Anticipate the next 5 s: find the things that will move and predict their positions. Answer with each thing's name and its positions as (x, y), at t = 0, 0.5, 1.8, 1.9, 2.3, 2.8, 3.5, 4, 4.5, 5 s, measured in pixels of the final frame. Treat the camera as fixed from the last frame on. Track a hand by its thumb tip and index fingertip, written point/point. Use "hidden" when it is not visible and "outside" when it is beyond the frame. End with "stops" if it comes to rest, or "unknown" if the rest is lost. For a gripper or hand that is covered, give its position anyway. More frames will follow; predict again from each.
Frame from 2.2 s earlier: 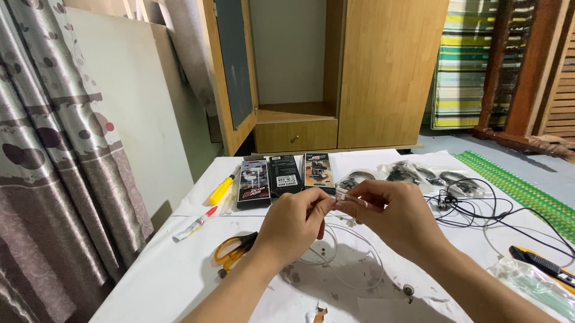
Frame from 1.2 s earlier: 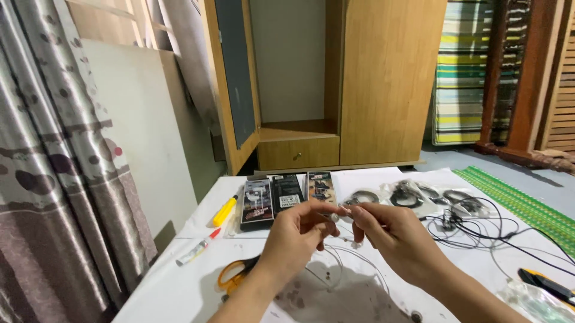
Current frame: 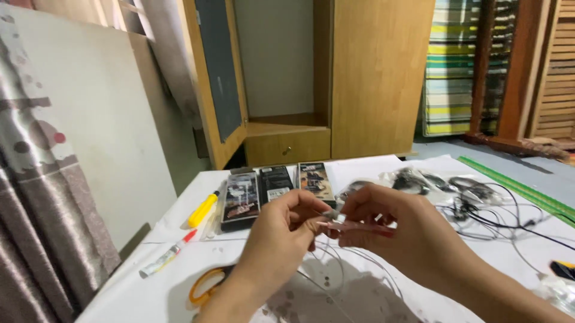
white wired earphones: (331, 217) (324, 206) (327, 210) (326, 209) (328, 211) (325, 207) (326, 208) (328, 212) stops
thin pink tool: (359, 228) (344, 214) (353, 213) (354, 211) (353, 216) (354, 211) (356, 210) (353, 216) stops
left hand: (325, 219)/(326, 213) (316, 213)/(317, 206) (315, 211)/(320, 210) (317, 210)/(319, 208) (313, 216)/(321, 212) (319, 210)/(318, 209) (320, 211)/(318, 210) (318, 214)/(320, 212) (322, 217)/(322, 211) (323, 217)/(322, 212)
right hand: (336, 235)/(344, 222) (325, 225)/(327, 206) (333, 226)/(329, 209) (336, 223)/(328, 205) (334, 226)/(323, 209) (336, 220)/(334, 209) (336, 225)/(341, 213) (333, 231)/(337, 214) stops

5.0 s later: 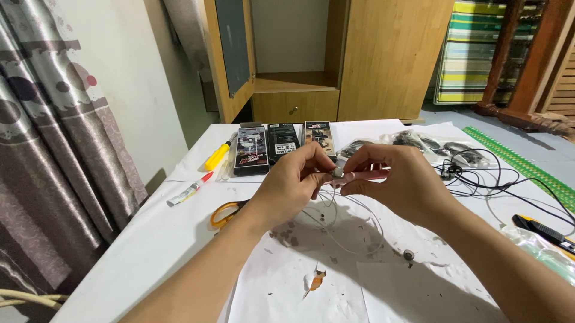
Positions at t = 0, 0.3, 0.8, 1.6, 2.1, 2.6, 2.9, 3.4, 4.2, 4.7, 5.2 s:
thin pink tool: (365, 176) (367, 174) (373, 168) (360, 174) (364, 184) (365, 187) (362, 190) (361, 192) (361, 192) (365, 191) (359, 179)
right hand: (340, 192)/(344, 174) (344, 190)/(348, 172) (355, 180)/(357, 163) (345, 176)/(343, 174) (348, 175)/(339, 177) (347, 173)/(338, 161) (347, 179)/(344, 169) (348, 181)/(345, 171) (346, 180)/(344, 171) (346, 182)/(346, 172) (345, 187)/(345, 175)

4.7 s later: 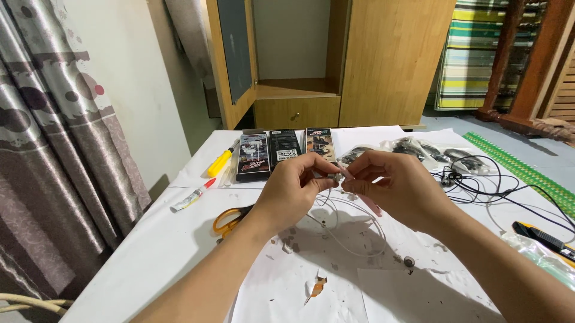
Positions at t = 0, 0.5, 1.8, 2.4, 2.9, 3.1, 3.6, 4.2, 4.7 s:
thin pink tool: (365, 197) (360, 185) (362, 192) (364, 193) (350, 183) (349, 185) (357, 191) (346, 183) (349, 179)
left hand: (336, 181)/(338, 173) (336, 182)/(339, 176) (333, 183)/(338, 176) (327, 173)/(337, 169) (324, 176)/(335, 174) (326, 174)/(337, 173) (328, 177)/(338, 174) (329, 178)/(339, 175) (332, 181)/(340, 175)

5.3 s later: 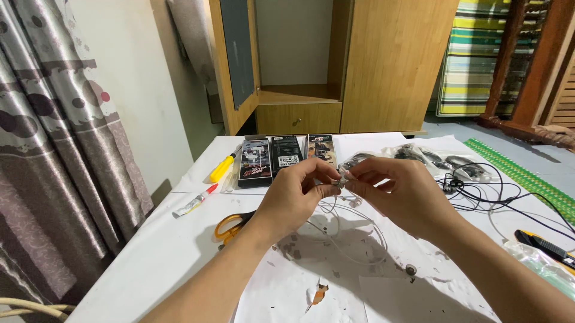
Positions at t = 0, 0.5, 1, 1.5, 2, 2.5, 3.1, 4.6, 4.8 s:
thin pink tool: (353, 179) (364, 200) (364, 200) (366, 203) (364, 202) (350, 193) (350, 193) (353, 184) (350, 189)
right hand: (349, 188)/(347, 180) (351, 189)/(345, 181) (350, 191)/(342, 183) (348, 192)/(343, 182) (344, 197)/(345, 183) (345, 206)/(349, 195) (342, 208)/(348, 195) (351, 198)/(353, 184) (348, 203)/(349, 189)

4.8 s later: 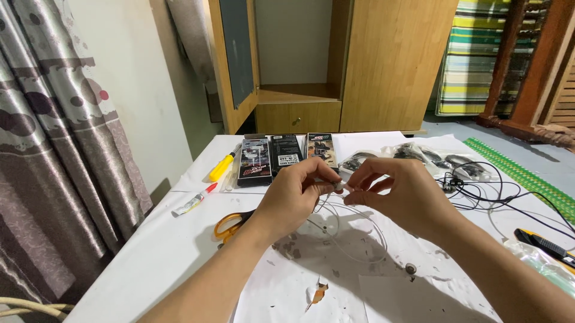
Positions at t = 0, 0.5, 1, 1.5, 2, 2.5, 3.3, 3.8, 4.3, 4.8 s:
white wired earphones: (338, 188) (338, 188) (339, 187) (340, 187) (337, 187) (332, 180) (333, 177) (333, 181) (332, 184) (330, 188)
thin pink tool: (349, 188) (350, 191) (363, 201) (362, 201) (354, 188) (349, 180) (367, 159) (351, 183) (355, 185) (345, 184)
left hand: (332, 184)/(338, 182) (333, 185)/(340, 183) (334, 185)/(339, 180) (337, 189)/(335, 183) (337, 193)/(333, 183) (331, 185)/(334, 175) (333, 178)/(333, 170) (340, 184)/(334, 178) stops
right hand: (348, 202)/(349, 188) (347, 202)/(348, 190) (349, 194)/(344, 186) (348, 192)/(340, 183) (344, 187)/(335, 177) (352, 181)/(339, 177) (371, 164)/(362, 157) (348, 186)/(346, 176) (344, 193)/(344, 182) (342, 190)/(340, 182)

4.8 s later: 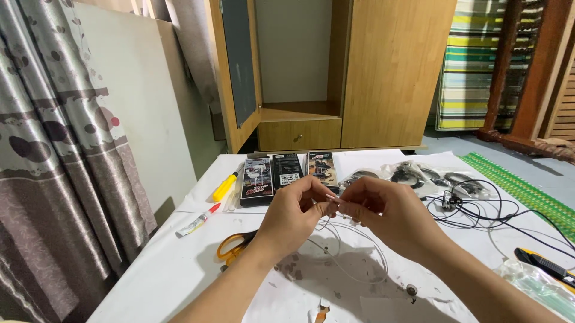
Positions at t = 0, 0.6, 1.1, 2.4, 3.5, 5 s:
left hand: (339, 203)/(335, 198) (342, 208)/(341, 192) (341, 205)/(341, 192) (344, 208)/(339, 193) (344, 218)/(341, 200) (339, 214)/(346, 199)

